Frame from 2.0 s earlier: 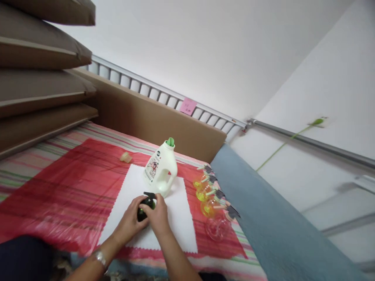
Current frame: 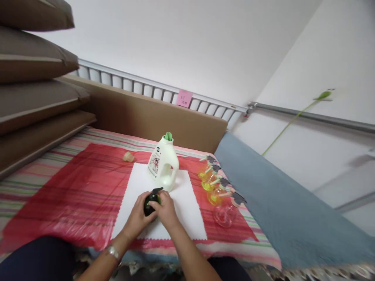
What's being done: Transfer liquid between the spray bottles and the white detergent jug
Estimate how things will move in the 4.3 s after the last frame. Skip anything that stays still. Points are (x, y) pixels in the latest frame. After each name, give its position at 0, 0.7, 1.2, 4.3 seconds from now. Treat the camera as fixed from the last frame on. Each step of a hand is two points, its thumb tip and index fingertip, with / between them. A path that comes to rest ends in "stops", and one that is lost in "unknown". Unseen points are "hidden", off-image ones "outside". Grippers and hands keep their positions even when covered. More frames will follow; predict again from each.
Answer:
dark green pump bottle: (151, 203) (152, 202) (149, 202) (190, 165)
right hand: (152, 202)/(152, 194) (150, 199)/(154, 194) (155, 201)/(153, 188) (189, 151)/(190, 153)

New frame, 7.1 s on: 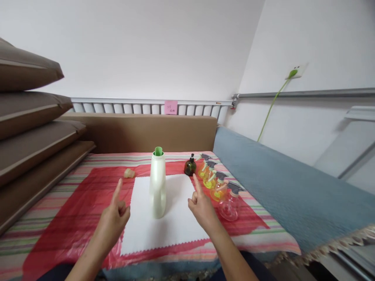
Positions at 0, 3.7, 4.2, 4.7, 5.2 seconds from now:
pink translucent spray bottle: (229, 208) (230, 203) (231, 203) (202, 226) (163, 259)
grey and peach trigger spray head: (234, 188) (233, 186) (235, 186) (218, 196) (159, 206)
right hand: (191, 200)/(195, 176) (223, 201)/(237, 195) (223, 201)/(240, 195) (203, 229)/(210, 205) (174, 245)/(164, 220)

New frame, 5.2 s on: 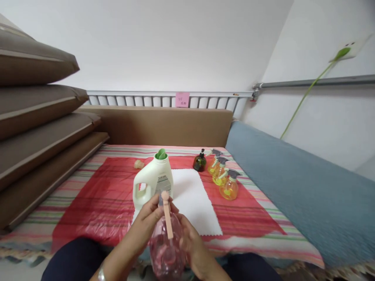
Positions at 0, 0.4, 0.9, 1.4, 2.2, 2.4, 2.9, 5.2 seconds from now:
pink translucent spray bottle: (168, 248) (170, 238) (172, 236) (175, 228) (172, 229) (172, 229) (175, 231) (191, 165)
grey and peach trigger spray head: (165, 200) (152, 199) (146, 201) (140, 203) (135, 197) (128, 194) (99, 188) (129, 179)
left hand: (167, 205)/(172, 203) (158, 205)/(164, 203) unknown
right hand: (179, 239)/(171, 212) (187, 231)/(169, 220) (190, 225)/(167, 220) (195, 234)/(182, 212) (182, 257)/(188, 216) (185, 243)/(183, 214) (189, 234)/(177, 224) (200, 163)/(198, 159)

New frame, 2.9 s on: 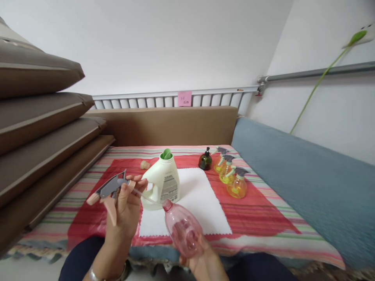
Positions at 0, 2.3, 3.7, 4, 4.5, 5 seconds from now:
white detergent jug: (162, 183) (155, 182) (150, 183) stops
pink translucent spray bottle: (183, 229) (197, 163) (189, 148) (183, 146) (184, 144) (185, 142)
grey and peach trigger spray head: (110, 188) (136, 179) (131, 177) stops
left hand: (126, 181)/(131, 179) (141, 179)/(148, 176) (136, 178)/(143, 181) (136, 178)/(143, 186) stops
right hand: (198, 231)/(185, 222) (205, 161)/(203, 158) (194, 138)/(190, 138) (189, 135)/(182, 137) unknown

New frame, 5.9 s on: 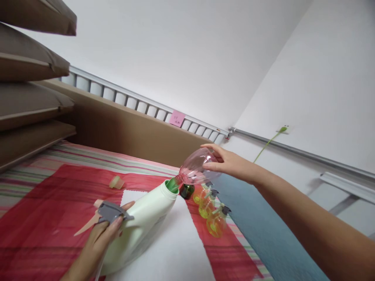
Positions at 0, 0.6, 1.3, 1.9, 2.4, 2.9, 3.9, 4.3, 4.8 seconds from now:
white detergent jug: (142, 225) (141, 224) (141, 224) (140, 225) (138, 223) (185, 198) (211, 202) stops
pink translucent spray bottle: (198, 166) (189, 166) (188, 165) (188, 166) (200, 179) (212, 222) (190, 238) (199, 243) (200, 246)
grey and peach trigger spray head: (110, 212) (110, 213) (109, 212) (110, 213) (101, 211) (128, 186) (111, 203) (173, 196) (183, 198)
left hand: (124, 218)/(123, 232) (122, 218)/(129, 218) (122, 219)/(131, 215) (121, 218)/(130, 213) (112, 215)/(122, 211) (138, 187)/(139, 181) (112, 197)/(126, 188) (171, 189)/(180, 183) (186, 191)/(188, 185)
right hand: (202, 163)/(200, 147) (186, 174)/(183, 147) (186, 173)/(183, 147) (186, 173)/(183, 147) (215, 170)/(203, 169) (223, 220)/(214, 225) (205, 231)/(188, 226) (215, 237)/(195, 228) (216, 239)/(197, 229)

